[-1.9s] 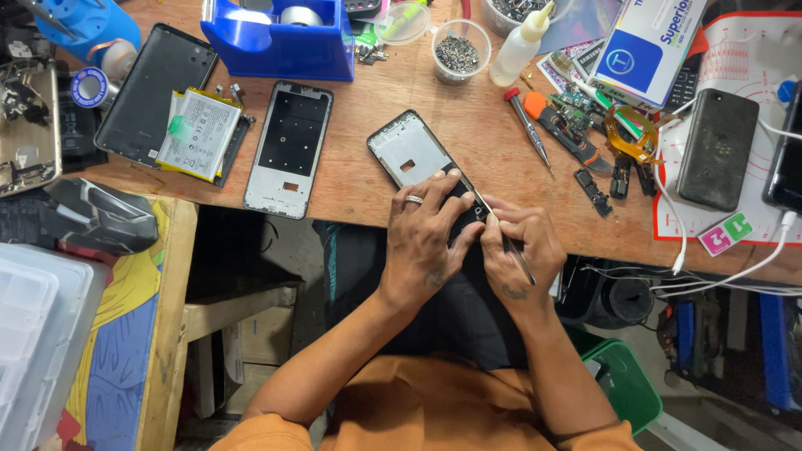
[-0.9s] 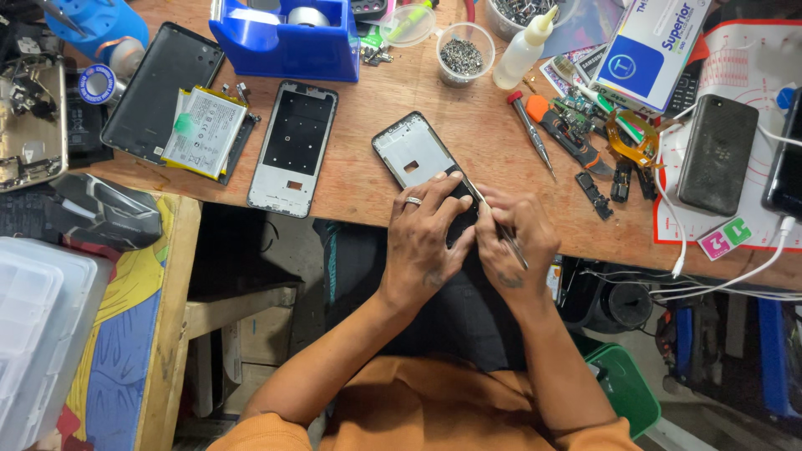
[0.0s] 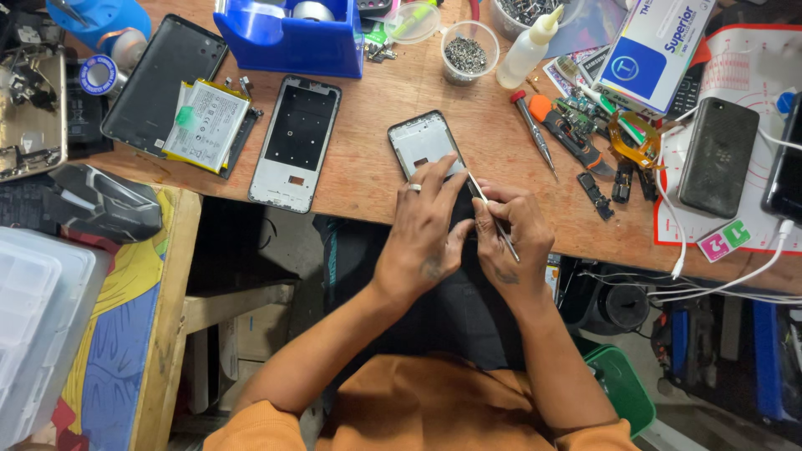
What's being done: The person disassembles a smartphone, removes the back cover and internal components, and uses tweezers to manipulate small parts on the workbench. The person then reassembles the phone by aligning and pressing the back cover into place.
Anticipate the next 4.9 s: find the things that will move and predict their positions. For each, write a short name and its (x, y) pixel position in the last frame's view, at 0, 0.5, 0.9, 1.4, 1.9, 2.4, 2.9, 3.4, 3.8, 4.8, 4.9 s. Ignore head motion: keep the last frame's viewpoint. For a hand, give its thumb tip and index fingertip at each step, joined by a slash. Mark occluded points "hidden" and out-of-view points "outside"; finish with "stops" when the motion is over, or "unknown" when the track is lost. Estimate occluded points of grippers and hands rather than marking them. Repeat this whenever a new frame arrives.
metal tweezers: (493, 215) (500, 227) (500, 232) (503, 231) (492, 211) (499, 223) (493, 211) (488, 199) (502, 230) (494, 205) (487, 191)
left hand: (466, 227)/(462, 171) (465, 198)/(451, 152) (464, 200)/(456, 152) (464, 200)/(450, 150) (465, 205)/(454, 157) (463, 201)/(451, 153) (464, 204)/(450, 154) stops
right hand: (475, 201)/(492, 210) (487, 208)/(502, 217) (488, 211)/(505, 225) (490, 209)/(503, 221) (479, 190)/(491, 200) (486, 200)/(497, 209) (481, 192)/(490, 197) (475, 182)/(487, 187) (488, 214)/(502, 226) (480, 187)/(492, 194) (476, 175)/(488, 183)

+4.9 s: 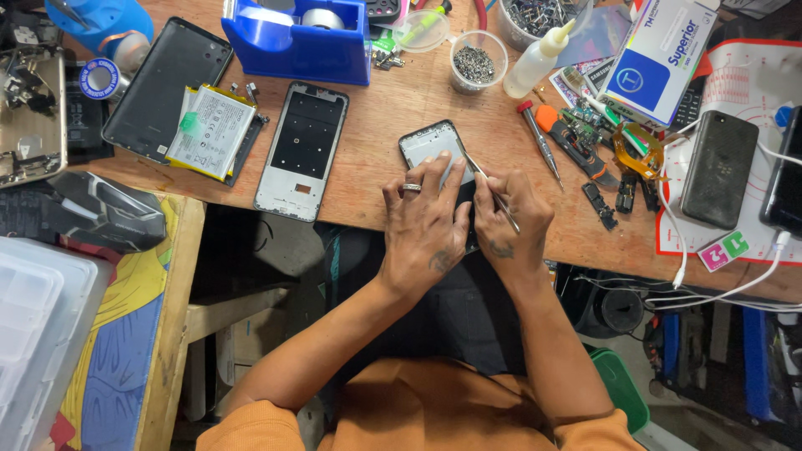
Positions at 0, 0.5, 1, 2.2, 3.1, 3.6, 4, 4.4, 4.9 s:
silver and black phone frame: (449, 188) (449, 186) (454, 189) (457, 220) (463, 240) (441, 197) (438, 193) stops
metal tweezers: (493, 194) (499, 189) (543, 224) (544, 240) (542, 190) (519, 212) (509, 269) (502, 271) (493, 249)
left hand: (467, 210)/(457, 162) (468, 210)/(459, 162) (481, 192)/(465, 148) (444, 175)/(433, 121) (454, 190)/(453, 144) (428, 164)/(424, 122) (425, 161)/(418, 142) (425, 161)/(419, 138) (428, 152)/(418, 114)
right hand: (481, 179)/(493, 187) (485, 172)/(499, 180) (527, 205)/(540, 208) (509, 242)/(513, 233) (498, 190)/(511, 176) (516, 208)/(501, 182) (496, 252)/(500, 249) (493, 257)/(495, 256) (481, 235)/(491, 237)

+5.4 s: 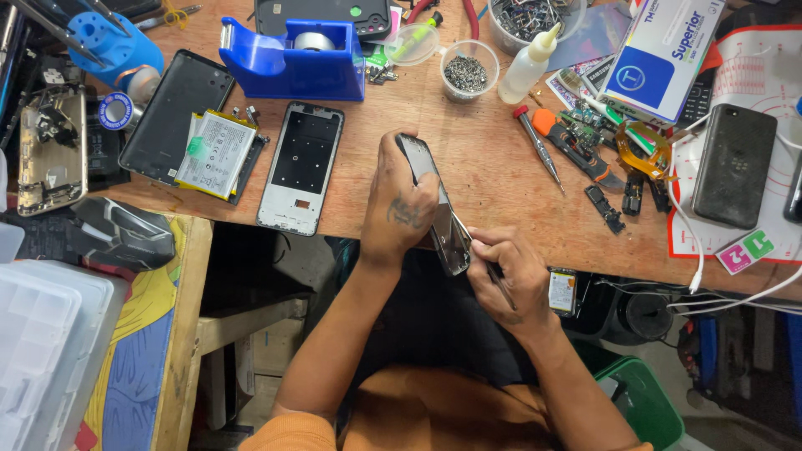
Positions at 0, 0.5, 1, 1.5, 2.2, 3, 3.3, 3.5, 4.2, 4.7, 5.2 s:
metal tweezers: (486, 262) (495, 282) (492, 280) (493, 282) (501, 276) (493, 252) (499, 276) (502, 275) (462, 195) (484, 242) (485, 241)
left hand: (421, 173)/(411, 136) (419, 175)/(411, 145) (418, 177)/(410, 147) (417, 175)/(412, 160) (419, 176)/(411, 138) (420, 172)/(412, 134) (422, 174)/(416, 136) (420, 176)/(413, 135) (421, 179)/(410, 134) (420, 181)/(412, 143) (417, 186)/(404, 140)
right hand: (477, 248)/(485, 250) (485, 263)/(492, 265) (482, 261)/(491, 265) (482, 264)/(489, 266) (488, 256)/(494, 258) (480, 241)/(489, 242) (488, 261)/(497, 263) (490, 257)/(497, 259) (453, 186)/(459, 178) (471, 226)/(475, 223) (472, 221)/(476, 221)

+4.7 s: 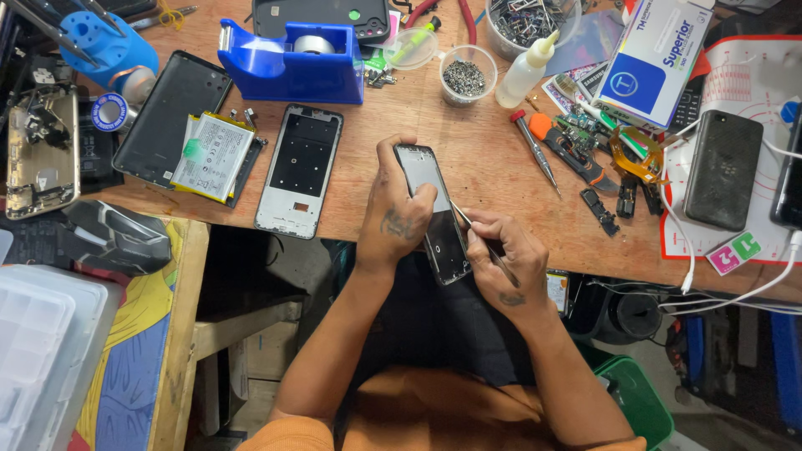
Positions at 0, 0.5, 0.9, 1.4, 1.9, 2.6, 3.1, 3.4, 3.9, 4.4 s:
metal tweezers: (486, 246) (487, 244) (484, 232) (492, 257) (489, 241) (475, 214) (472, 198) (483, 226) (475, 201) (482, 224)
right hand: (472, 229)/(477, 227) (474, 225)/(478, 224) (470, 211)/(473, 208) (480, 236)/(484, 236) (475, 222)/(479, 217) (462, 197)/(470, 193) (459, 186)/(465, 181) (469, 213)/(476, 210) (463, 190)/(470, 185) (470, 207)/(477, 206)

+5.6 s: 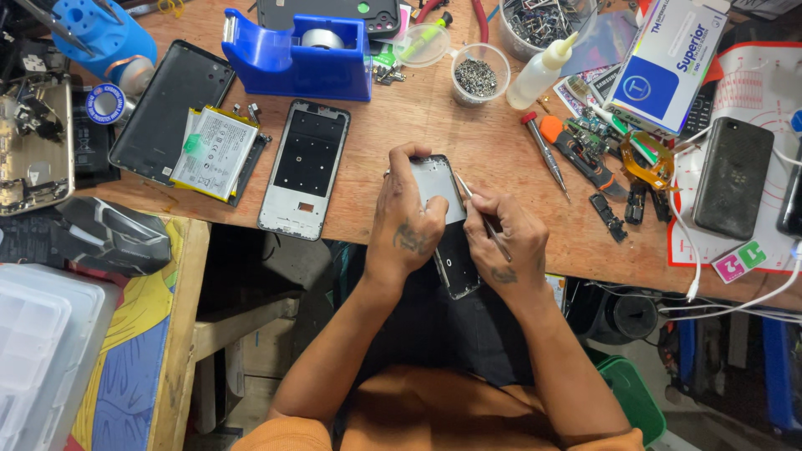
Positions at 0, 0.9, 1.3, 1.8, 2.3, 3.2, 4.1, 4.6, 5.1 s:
metal tweezers: (484, 219) (484, 216) (486, 200) (490, 225) (484, 221) (478, 218) (503, 206) (490, 248) (480, 251)
left hand: (431, 198)/(420, 151) (433, 199)/(420, 153) (432, 197)/(419, 153) (426, 204)/(433, 159) (464, 220)/(433, 160) (459, 212)/(430, 160) (453, 199)/(429, 162) (450, 163)/(450, 164) (438, 168)/(448, 161)
right hand: (470, 204)/(478, 202) (470, 200)/(477, 197) (469, 185)/(475, 183) (479, 209)/(484, 206) (475, 206)/(482, 201) (467, 201)/(477, 200) (490, 196)/(494, 191) (472, 239)/(484, 229) (466, 242)/(473, 232)

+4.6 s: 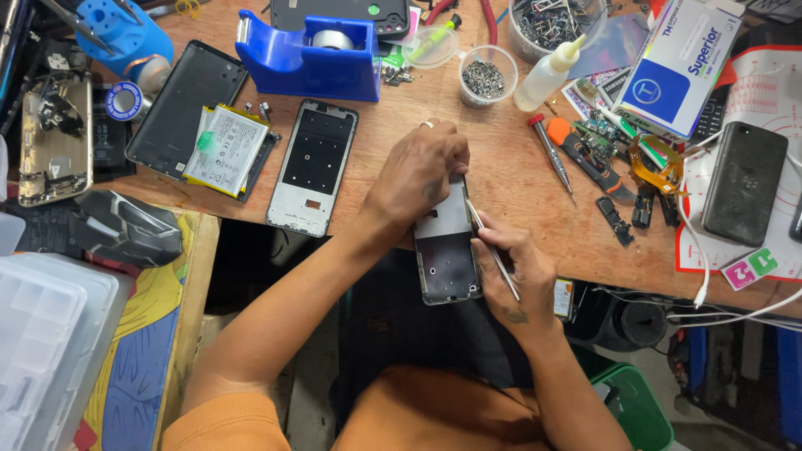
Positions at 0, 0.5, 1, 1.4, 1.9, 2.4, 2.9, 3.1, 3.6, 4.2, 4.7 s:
left hand: (455, 165)/(455, 165) (443, 170)/(453, 163) (457, 158)/(454, 157) (451, 156)/(449, 154) (445, 173)/(447, 169) (457, 170)/(457, 169) (447, 176)/(448, 156) (445, 169)/(452, 157) (446, 174)/(455, 165) (437, 174)/(451, 162) (439, 176)/(450, 161)

